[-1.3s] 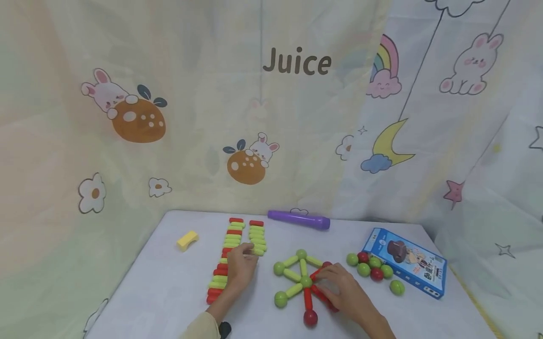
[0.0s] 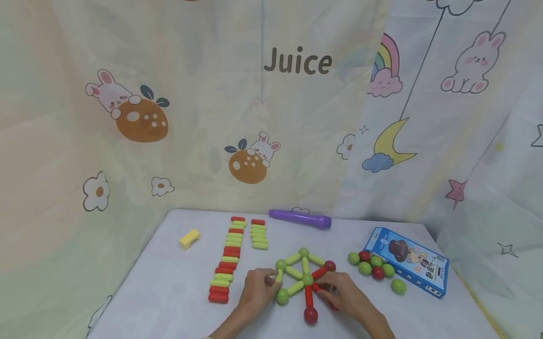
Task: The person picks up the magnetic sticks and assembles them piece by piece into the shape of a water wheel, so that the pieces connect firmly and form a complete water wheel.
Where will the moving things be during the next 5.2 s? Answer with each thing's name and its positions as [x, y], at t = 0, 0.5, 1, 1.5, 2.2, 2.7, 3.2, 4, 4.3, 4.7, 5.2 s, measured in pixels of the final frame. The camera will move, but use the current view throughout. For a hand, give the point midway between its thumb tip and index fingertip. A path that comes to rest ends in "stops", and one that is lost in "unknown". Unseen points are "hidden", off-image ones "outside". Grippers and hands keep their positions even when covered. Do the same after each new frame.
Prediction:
green magnetic stick: [279, 277] [282, 280] [283, 270] [283, 272] [286, 265] [288, 262] [289, 261] [306, 257] [312, 256] stops
green magnetic stick: [260, 246] [260, 246] [260, 246] [263, 247] [268, 282] [276, 281] [280, 281] [285, 265] [291, 259] stops
green magnetic stick: [260, 240] [260, 240] [260, 240] [260, 240] [260, 240] [260, 240] [260, 240] [260, 240] [260, 240] [261, 241] [265, 253]
left hand: [283, 281] [290, 288] [284, 277] [261, 250] [269, 289] [277, 290] [286, 293] [278, 286] [283, 285] [270, 253] [263, 261]
right hand: [318, 293] [318, 294] [319, 289] [319, 283] [318, 288] [315, 290] [314, 291] [324, 283] [330, 283] [329, 287] [328, 290]

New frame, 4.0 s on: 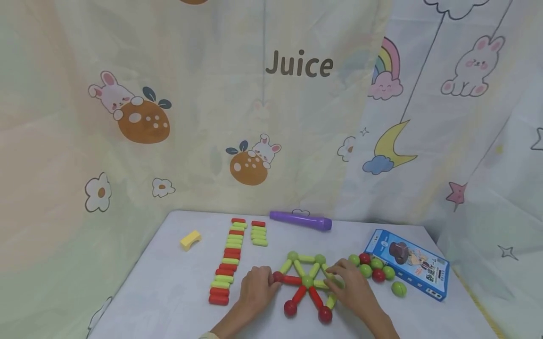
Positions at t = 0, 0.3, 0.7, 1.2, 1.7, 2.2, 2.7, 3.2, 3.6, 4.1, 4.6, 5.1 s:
green magnetic stick: [306, 258] [313, 257] [315, 257] [315, 258] [316, 260] [316, 260] [316, 261] [318, 261] [327, 269] [326, 269] [327, 273] [327, 274]
green magnetic stick: [286, 266] [291, 261] [292, 260] [293, 259] [292, 259] [292, 259] [293, 259] [294, 257] [306, 255] [307, 255] [309, 258] [310, 259]
green magnetic stick: [260, 242] [260, 242] [262, 243] [266, 254] [278, 275] [280, 277] [281, 282] [280, 274] [285, 262] stops
green magnetic stick: [259, 237] [259, 237] [259, 237] [259, 237] [259, 237] [259, 237] [259, 237] [259, 237] [259, 237] [261, 237] [266, 269] [277, 281]
left hand: [279, 288] [283, 287] [270, 254] [263, 262] [279, 281] [284, 284] [291, 295] [288, 285] [278, 254] [260, 248] [267, 277] [279, 294]
right hand: [325, 285] [330, 285] [330, 289] [329, 291] [326, 295] [326, 296] [326, 296] [324, 298] [329, 289] [334, 292] [333, 297] [331, 299]

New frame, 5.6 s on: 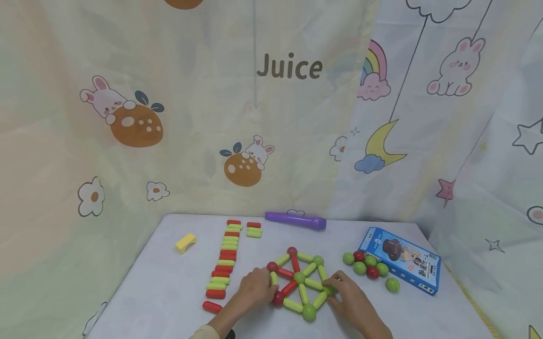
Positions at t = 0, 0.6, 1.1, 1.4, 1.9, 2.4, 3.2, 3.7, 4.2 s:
green magnetic stick: [254, 234] [254, 234] [254, 234] [257, 234] [257, 236] [293, 265] [299, 268] stops
green magnetic ball: [393, 284] [393, 284] [393, 284] [393, 284] [393, 284] [393, 284] [393, 284] [392, 284] [377, 267]
left hand: [276, 293] [278, 293] [275, 282] [258, 240] [253, 242] [295, 269] [301, 273] stops
right hand: [327, 296] [327, 296] [326, 294] [326, 293] [325, 292] [324, 289] [329, 286] [397, 280] [377, 270]

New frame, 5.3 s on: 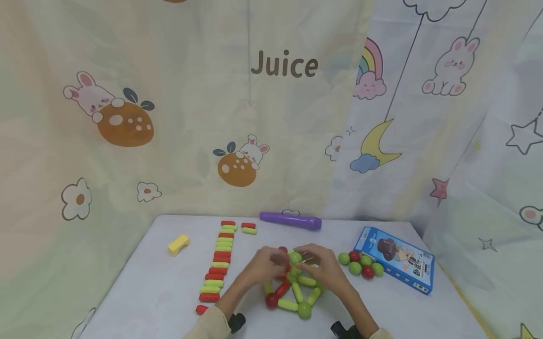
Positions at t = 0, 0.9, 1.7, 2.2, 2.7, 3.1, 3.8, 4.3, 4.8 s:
green magnetic stick: [249, 231] [259, 244] [284, 266] stops
red magnetic stick: [202, 310] [202, 310] [202, 310] [202, 310] [202, 310] [208, 314] [249, 309] [267, 294] [274, 294]
left hand: [287, 263] [258, 248] [289, 273] [286, 272] [221, 302] [212, 318] [254, 314] [274, 297] [280, 297]
right hand: [296, 260] [293, 271] [293, 270] [293, 269] [316, 274] [329, 277] [331, 284] [329, 286] [324, 298]

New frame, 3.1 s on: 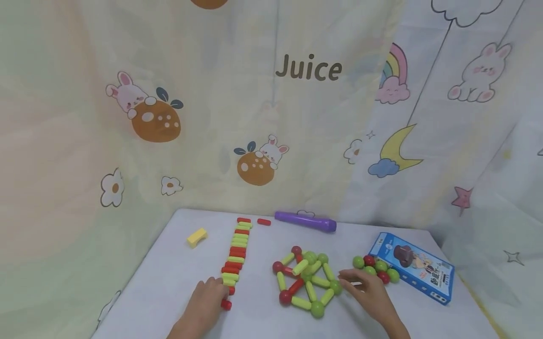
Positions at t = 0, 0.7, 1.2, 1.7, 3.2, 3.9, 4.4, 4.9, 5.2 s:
green magnetic stick: [328, 272] [328, 272] [329, 272] [328, 270] [320, 267] [316, 265] [313, 263] stops
green magnetic stick: hidden hidden hidden hidden [298, 256] [292, 256] [289, 258] stops
green magnetic stick: [288, 259] [288, 259] [288, 259] [288, 258] [279, 265] [275, 269] [274, 272] stops
green magnetic stick: [282, 282] [282, 282] [282, 278] [282, 275] [281, 294] [283, 301] hidden hidden hidden
green magnetic stick: [300, 267] [300, 267] [299, 267] [300, 267] [297, 273] [297, 276] [301, 276] stops
red magnetic stick: [226, 304] [265, 302] [283, 289] [290, 289] [290, 300] [292, 306] [299, 307] [300, 307] [302, 309]
red magnetic ball: [384, 278] [384, 278] [384, 278] [384, 278] [381, 278] [381, 274] [307, 294] [303, 296] [306, 298]
left hand: [228, 309] [268, 308] [289, 293] [294, 294] [289, 301] [290, 308] [294, 311] stops
right hand: [343, 279] [345, 286] [343, 288] [337, 298] [381, 280] [379, 280] [308, 294] [302, 297] [305, 298]

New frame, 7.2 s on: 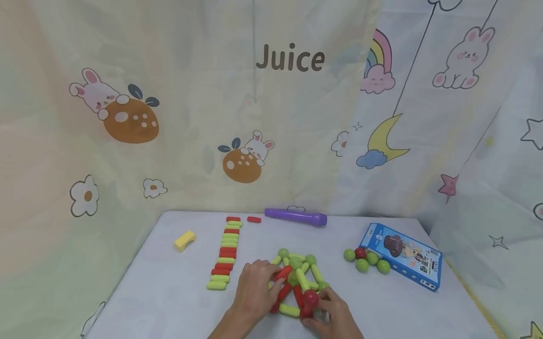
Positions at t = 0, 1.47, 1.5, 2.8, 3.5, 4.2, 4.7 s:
green magnetic stick: [297, 258] [296, 255] [296, 255] [288, 255] [281, 257] [277, 261] [276, 262]
green magnetic stick: [277, 261] [276, 266] [276, 267] [271, 268] [268, 274] [267, 282] [266, 280]
green magnetic stick: hidden [276, 295] [276, 295] [277, 298] [280, 302] [284, 309] [285, 310]
green magnetic stick: [289, 310] [302, 311] [302, 310] [304, 307] [310, 305] [312, 306] hidden
green magnetic stick: [302, 280] [311, 279] [311, 280] [311, 273] stops
red magnetic stick: [308, 309] [320, 306] [320, 306] [322, 297] [324, 292] [325, 289] hidden
red magnetic stick: [283, 273] [291, 278] [291, 278] [292, 276] [294, 280] [296, 284] [296, 284]
red magnetic stick: [254, 219] [259, 232] [259, 234] [289, 302] [297, 306] [302, 311] [300, 314]
red magnetic ball: [311, 299] [324, 295] [324, 296] [325, 286] [328, 280] stops
green magnetic ball: [384, 266] [384, 266] [384, 266] [384, 266] [382, 266] [339, 290] [304, 302]
left hand: [287, 278] [255, 234] [257, 236] [289, 303] [281, 303] [279, 307] [284, 302]
right hand: [304, 315] [317, 313] [317, 313] [320, 306] [385, 272] [339, 290] [301, 306]

